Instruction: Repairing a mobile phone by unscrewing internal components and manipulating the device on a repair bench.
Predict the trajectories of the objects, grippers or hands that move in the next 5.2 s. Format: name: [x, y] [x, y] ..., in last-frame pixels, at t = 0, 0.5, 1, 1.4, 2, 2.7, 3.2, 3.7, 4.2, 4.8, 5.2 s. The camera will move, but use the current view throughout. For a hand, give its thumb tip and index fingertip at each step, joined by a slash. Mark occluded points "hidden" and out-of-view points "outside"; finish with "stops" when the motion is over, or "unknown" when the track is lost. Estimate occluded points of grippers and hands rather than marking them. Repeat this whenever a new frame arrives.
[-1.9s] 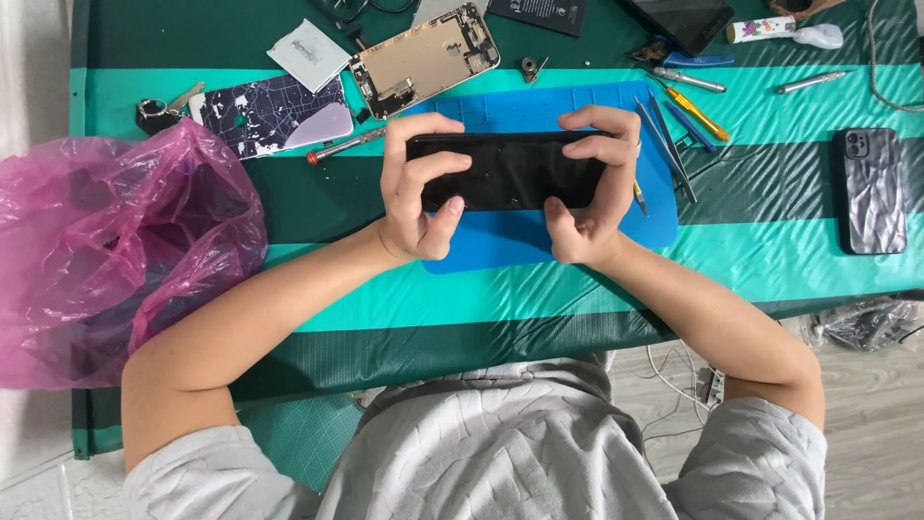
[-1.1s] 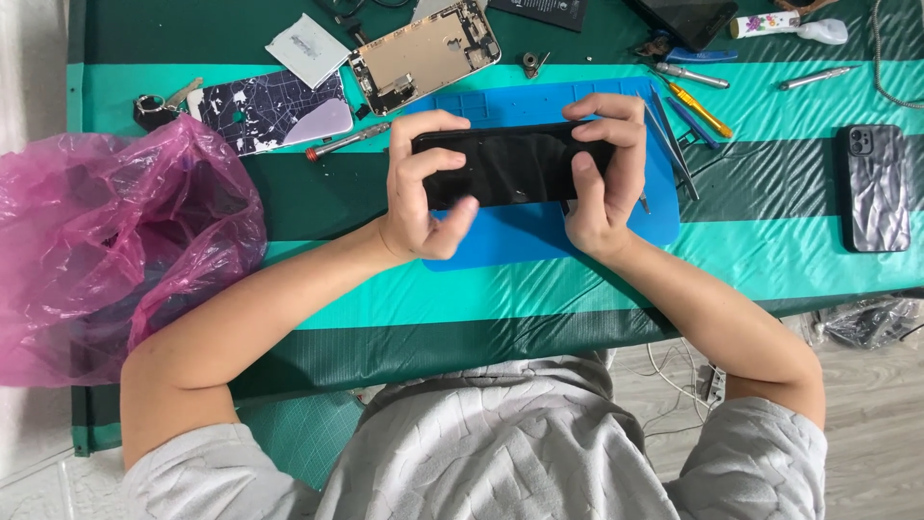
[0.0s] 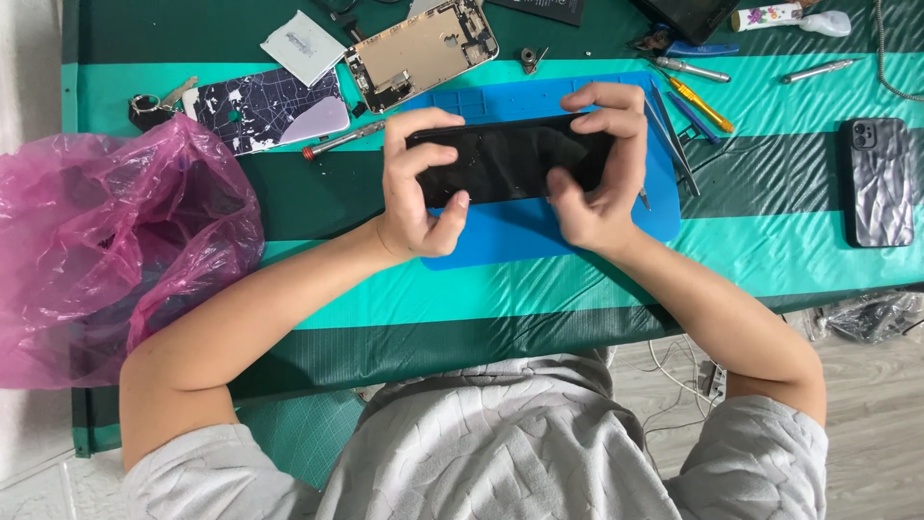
black phone with cracked screen: [508, 160] [510, 160] [502, 123] [357, 30] [363, 65] [335, 39] stops
black smartphone: [687, 13] [687, 13] [687, 13] outside outside [484, 120] [465, 85] [465, 91] [457, 109] [458, 122] [473, 111]
left hand: [462, 192]/[451, 152] [450, 191]/[481, 154] [485, 156]/[471, 77] [355, 76]/[308, 7] [370, 120]/[320, 25] [481, 169]/[486, 157] [466, 153]/[476, 137] [450, 144]/[462, 131] [429, 129]/[446, 105] [491, 214]/[438, 85] [504, 201]/[435, 65]
right hand: [562, 162]/[579, 130] [570, 179]/[557, 148] [572, 147]/[581, 77] [689, 8]/outside [661, 48]/outside [499, 185]/[518, 81] [466, 156]/[502, 57] [470, 170]/[516, 55] [507, 155]/[519, 75] [491, 172]/[514, 141] [558, 117]/[529, 83]

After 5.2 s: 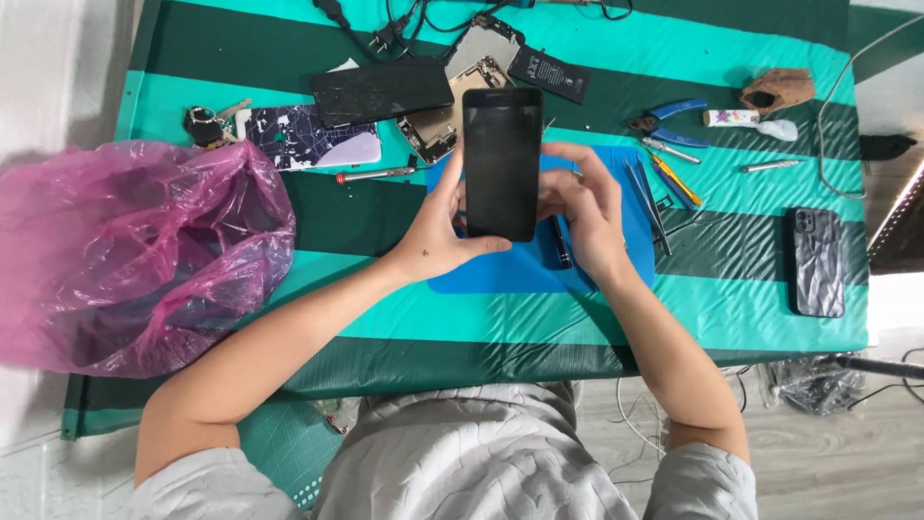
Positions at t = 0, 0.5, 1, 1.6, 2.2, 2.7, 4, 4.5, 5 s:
black smartphone: [501, 165] [538, 155] [551, 192] [526, 199] [501, 177] [479, 170] [505, 206] stops
left hand: [510, 240]/[466, 123] [507, 230]/[497, 165] [484, 207]/[502, 201] [473, 194]/[485, 183] [499, 221]/[486, 144] [515, 256]/[458, 132] [515, 281]/[502, 155] stops
right hand: [562, 177]/[540, 147] [555, 161]/[553, 160] [566, 172]/[580, 168] [561, 194]/[541, 205] [526, 205]/[519, 209] [497, 217]/[490, 202] [509, 243]/[520, 254] stops

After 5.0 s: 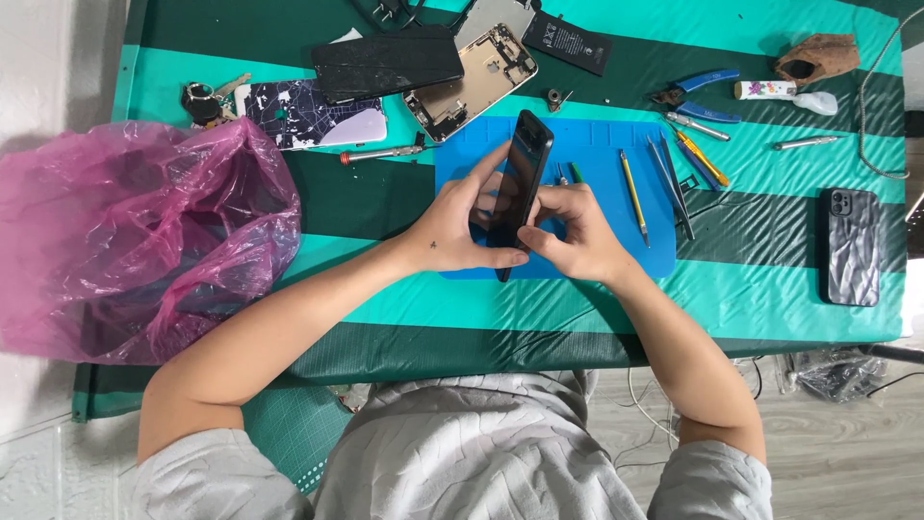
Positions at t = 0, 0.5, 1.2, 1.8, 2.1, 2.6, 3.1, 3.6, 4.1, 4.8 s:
black smartphone: [515, 189] [511, 186] [511, 180] [485, 169] stops
green pry stick: [576, 173] [576, 173] [576, 173] [576, 173] [576, 173] [611, 227] [634, 191] [598, 158] stops
thin yellow metal-tipped tool: [634, 194] [634, 194] [634, 194] [634, 194] [634, 194] [634, 194] [634, 194] [649, 196] [635, 173] [648, 185]
left hand: [527, 261]/[514, 136] [528, 260]/[504, 135] [523, 242]/[501, 129] [499, 202]/[487, 128] [501, 203]/[490, 128] [503, 208]/[488, 128] [503, 202]/[491, 132] [504, 202]/[494, 135] [502, 202]/[491, 134] [504, 210]/[489, 129]
right hand: [518, 226]/[527, 242] [521, 226]/[533, 244] [528, 211]/[524, 244] [627, 151]/[627, 151] [622, 164]/[622, 159] [583, 209]/[584, 168] [615, 185]/[605, 136] [636, 196]/[641, 175] [627, 179]/[612, 163] [604, 187]/[613, 184]

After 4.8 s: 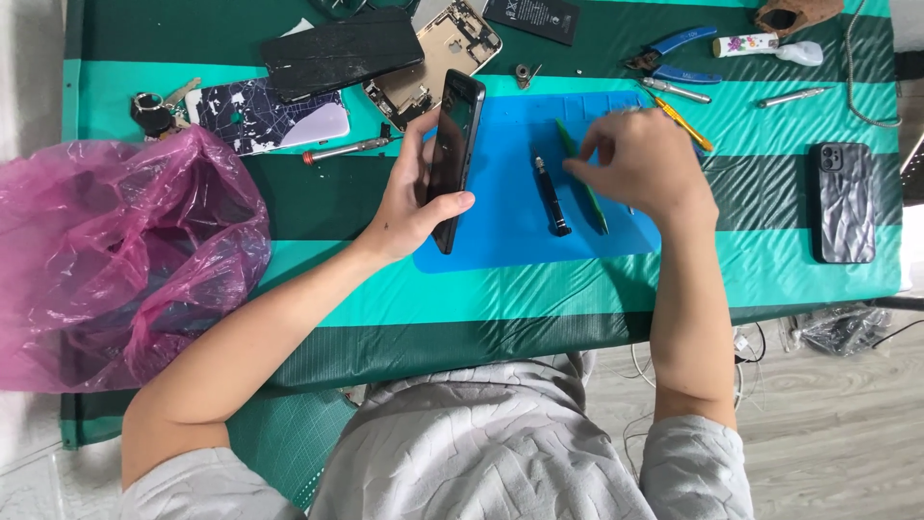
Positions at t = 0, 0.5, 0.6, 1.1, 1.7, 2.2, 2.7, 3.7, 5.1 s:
black precision screwdriver: [549, 194] [547, 194] [559, 177] [601, 148] [562, 170] [561, 177] [558, 189] [558, 184] [559, 160]
left hand: [471, 198]/[449, 113] [471, 197]/[448, 112] [471, 200]/[446, 114] [478, 204]/[451, 112] [483, 204]/[448, 104] [484, 206]/[446, 102] [485, 203]/[442, 98] [484, 204]/[437, 102] [485, 196]/[394, 104]
right hand: [578, 163]/[587, 159] [535, 180]/[534, 159] [546, 173]/[531, 147] [565, 167]/[550, 149] [500, 171]/[506, 164] [499, 175]/[506, 170] [505, 180]/[509, 182] [502, 177]/[505, 178] [516, 163]/[514, 155]

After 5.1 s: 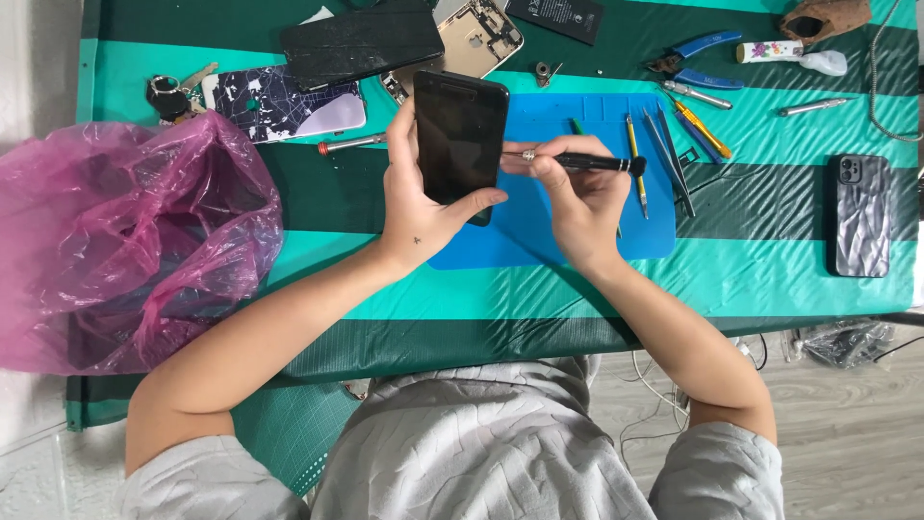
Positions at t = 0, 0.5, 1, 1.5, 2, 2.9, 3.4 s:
black precision screwdriver: [582, 160] [578, 148] [581, 159] [582, 141] stops
right hand: [539, 161]/[537, 153] [540, 148]/[534, 141] [536, 160]/[532, 148] [548, 139]/[538, 134] stops

